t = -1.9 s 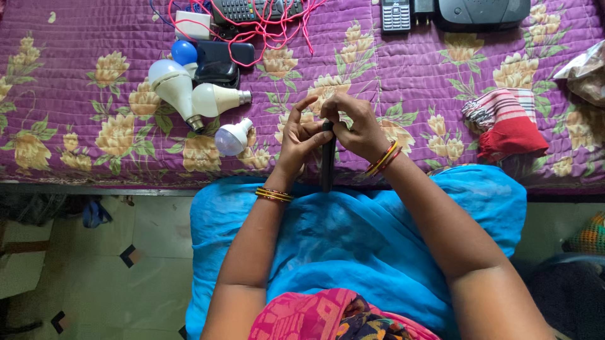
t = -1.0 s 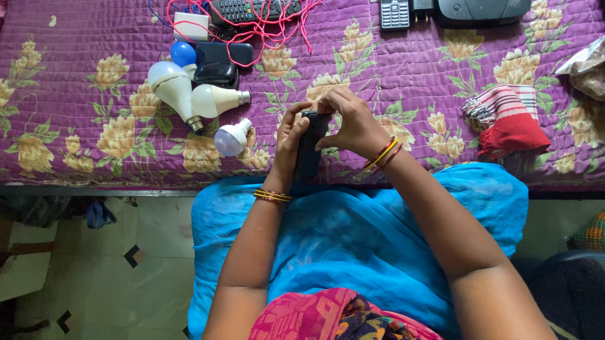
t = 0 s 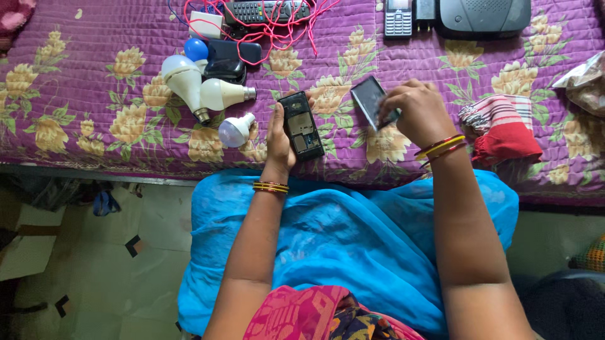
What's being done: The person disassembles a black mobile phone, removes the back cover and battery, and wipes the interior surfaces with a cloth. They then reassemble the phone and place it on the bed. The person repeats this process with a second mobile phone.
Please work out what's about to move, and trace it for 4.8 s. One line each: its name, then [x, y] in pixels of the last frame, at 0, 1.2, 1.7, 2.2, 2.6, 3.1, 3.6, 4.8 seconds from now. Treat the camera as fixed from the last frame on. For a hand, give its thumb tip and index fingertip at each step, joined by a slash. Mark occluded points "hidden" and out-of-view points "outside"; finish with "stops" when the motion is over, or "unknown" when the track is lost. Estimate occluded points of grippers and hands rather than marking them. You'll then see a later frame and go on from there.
black mobile phone body: [301, 126] [332, 115] stops
left hand: [277, 103]/[294, 91] [314, 100]/[319, 87] [319, 100]/[326, 88] [319, 98]/[328, 89] [318, 97]/[328, 91] [320, 102]/[328, 90] [323, 109]/[323, 83] [331, 117]/[323, 78]
right hand: [397, 114]/[382, 120] [340, 114]/[336, 91] [342, 106]/[341, 89] [341, 108]/[338, 98] [343, 110]/[337, 97] [342, 112]/[337, 96] [345, 111]/[345, 92] [346, 106]/[355, 85]

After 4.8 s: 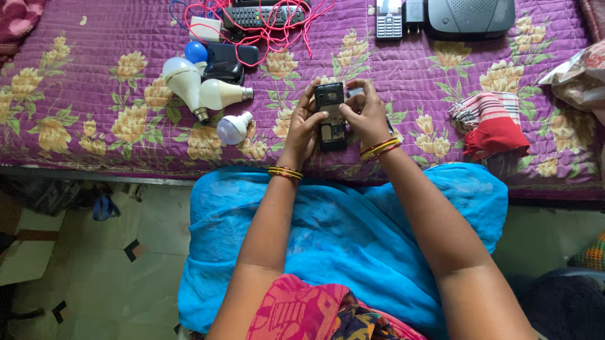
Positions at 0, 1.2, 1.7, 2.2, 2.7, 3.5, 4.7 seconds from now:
right hand: [341, 106]/[349, 85] [336, 117]/[344, 81] [346, 103]/[354, 75] [341, 105]/[346, 78] [334, 122]/[344, 77] [345, 113]/[342, 86] [341, 106]/[342, 93]

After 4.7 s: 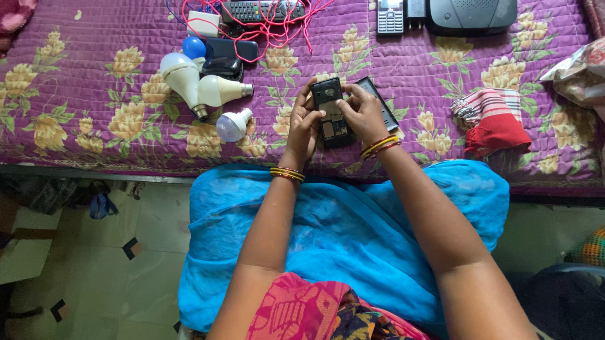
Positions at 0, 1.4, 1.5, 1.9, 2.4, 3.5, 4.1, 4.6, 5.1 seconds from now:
black mobile phone body: [332, 112] [330, 114] [329, 114] [328, 115] [328, 113] [345, 89] stops
left hand: [323, 115]/[315, 77] [323, 112]/[315, 78] [323, 112]/[315, 77] [326, 107]/[314, 78] [326, 106]/[313, 78] [334, 116]/[330, 87] stops
right hand: [340, 102]/[340, 90] [336, 106]/[337, 90] [337, 106]/[336, 90] [334, 104]/[332, 89] [332, 121]/[332, 89] [337, 110]/[357, 64] [338, 111]/[351, 71] [360, 108]/[356, 76] [356, 109]/[356, 73]

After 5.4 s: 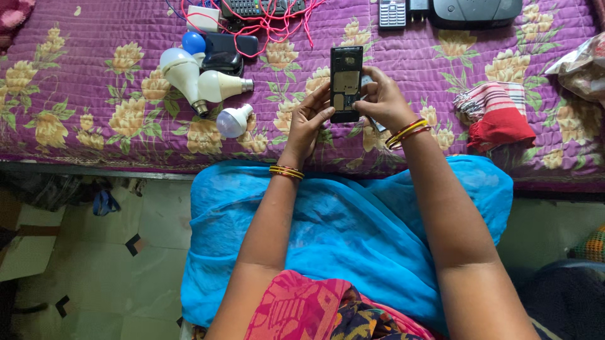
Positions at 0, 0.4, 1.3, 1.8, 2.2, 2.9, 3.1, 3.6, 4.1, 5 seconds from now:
black mobile phone body: [345, 85] [344, 85] [339, 83] [341, 83] [346, 79] [341, 80] [339, 80] [332, 86] [324, 88] [321, 90]
left hand: [333, 110]/[330, 83] [332, 108]/[329, 83] [327, 107]/[322, 82] [330, 109]/[324, 83] [318, 101]/[316, 94] [377, 311]/[384, 299] [381, 317]/[386, 300] [322, 129]/[312, 94] [321, 127]/[312, 95] [317, 131]/[311, 96]
right hand: [356, 105]/[356, 69] [354, 106]/[355, 69] [352, 105]/[350, 73] [350, 103]/[351, 71] [351, 100]/[354, 71] [348, 100]/[351, 72] [346, 100]/[349, 72] [341, 105]/[343, 79] [332, 110]/[334, 79] [320, 124]/[332, 84]

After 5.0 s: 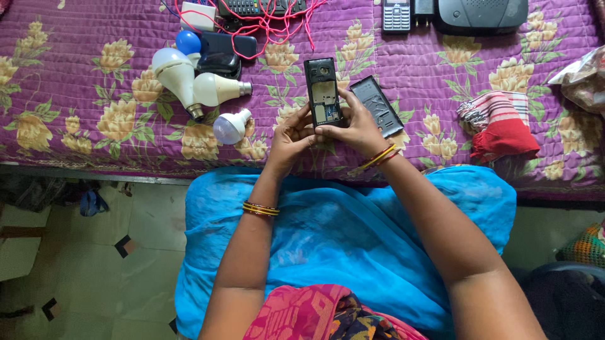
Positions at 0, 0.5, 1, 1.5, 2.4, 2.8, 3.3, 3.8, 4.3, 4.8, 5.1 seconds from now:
black mobile phone body: [323, 94] [321, 93] [322, 93] [324, 93] [329, 97] [336, 102] [337, 103] [337, 103] [334, 105] [323, 105] [334, 111]
left hand: [318, 137]/[312, 100] [318, 136]/[311, 99] [318, 137]/[311, 99] [318, 137]/[311, 99] [319, 140]/[316, 103] [322, 143]/[320, 107] [321, 144]/[321, 110] [323, 144]/[322, 109] [325, 146]/[322, 112] [319, 143]/[313, 108] [327, 142]/[315, 104]
right hand: [321, 130]/[335, 88] [341, 121]/[334, 85] [338, 114]/[334, 93] [337, 114]/[335, 97] [325, 115]/[328, 100] [343, 97]/[330, 100] [350, 95]/[335, 106] [344, 96]/[333, 105] [337, 100]/[329, 104] [371, 102]/[382, 90] [372, 132]/[382, 91]

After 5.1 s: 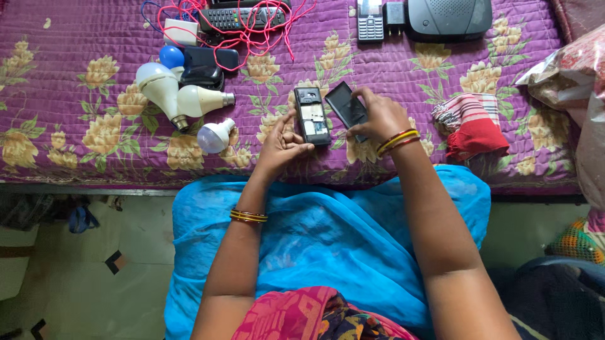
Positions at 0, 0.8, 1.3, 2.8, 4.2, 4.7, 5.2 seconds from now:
black phone back cover: [349, 110] [306, 123] [298, 120] [291, 116] [292, 114] stops
left hand: [308, 147]/[295, 111] [295, 135]/[295, 129] [288, 132]/[288, 126] [296, 138]/[292, 124] [290, 135]/[290, 122] [287, 130]/[293, 124] [293, 134]/[268, 109]
right hand: [351, 135]/[357, 97] [317, 135]/[307, 116] [314, 132]/[307, 114] [304, 137]/[299, 126] stops

